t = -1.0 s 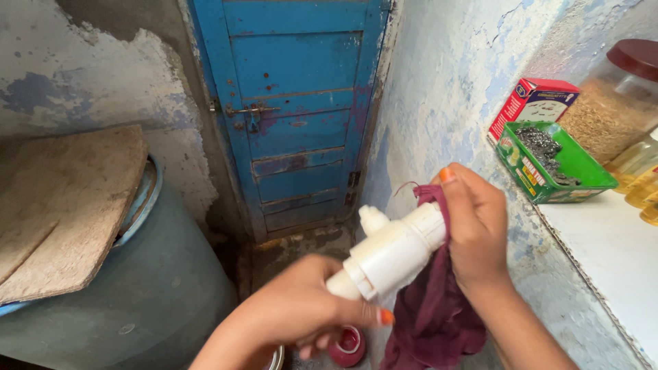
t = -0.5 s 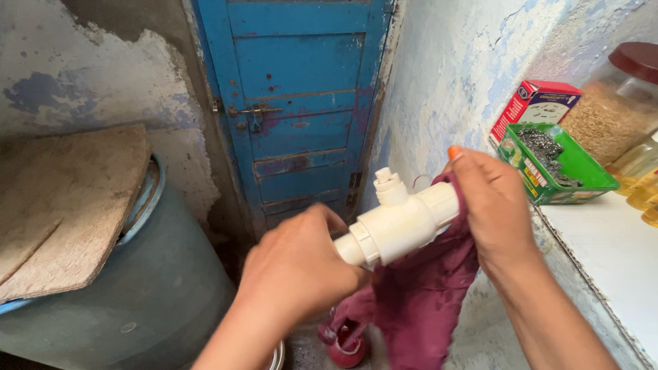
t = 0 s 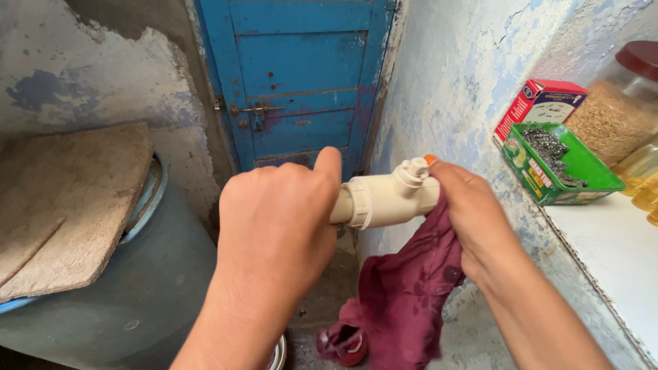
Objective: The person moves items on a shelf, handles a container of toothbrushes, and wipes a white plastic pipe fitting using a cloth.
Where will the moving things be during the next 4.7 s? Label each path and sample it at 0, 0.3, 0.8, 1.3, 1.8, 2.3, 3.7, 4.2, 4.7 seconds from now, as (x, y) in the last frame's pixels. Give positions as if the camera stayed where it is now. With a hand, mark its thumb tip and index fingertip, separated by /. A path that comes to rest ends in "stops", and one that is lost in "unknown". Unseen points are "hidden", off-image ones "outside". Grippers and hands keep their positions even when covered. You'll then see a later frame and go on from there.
white plastic pipe fitting: (387, 200) (399, 204) (397, 200) (408, 203) (388, 212) (357, 164) (393, 166) (405, 179) (411, 187)
maroon cloth: (409, 288) (436, 270) (432, 278) (436, 272) (448, 271) (389, 252) (444, 247) (425, 231) (411, 312)
left hand: (313, 210)/(313, 192) (370, 266)/(355, 243) (329, 231)/(328, 202) (339, 239)/(344, 198) (331, 249)/(332, 214) (333, 227)/(315, 196) (342, 230)/(334, 195) (379, 242)/(361, 219) (432, 259)/(418, 253)
right hand: (436, 159)/(420, 171) (461, 121)/(461, 155) (445, 141)/(441, 162) (461, 144)/(452, 159) (500, 147)/(496, 155) (413, 182)/(406, 161) (471, 131)/(464, 116) (466, 142)/(471, 130) (442, 165)/(411, 150)

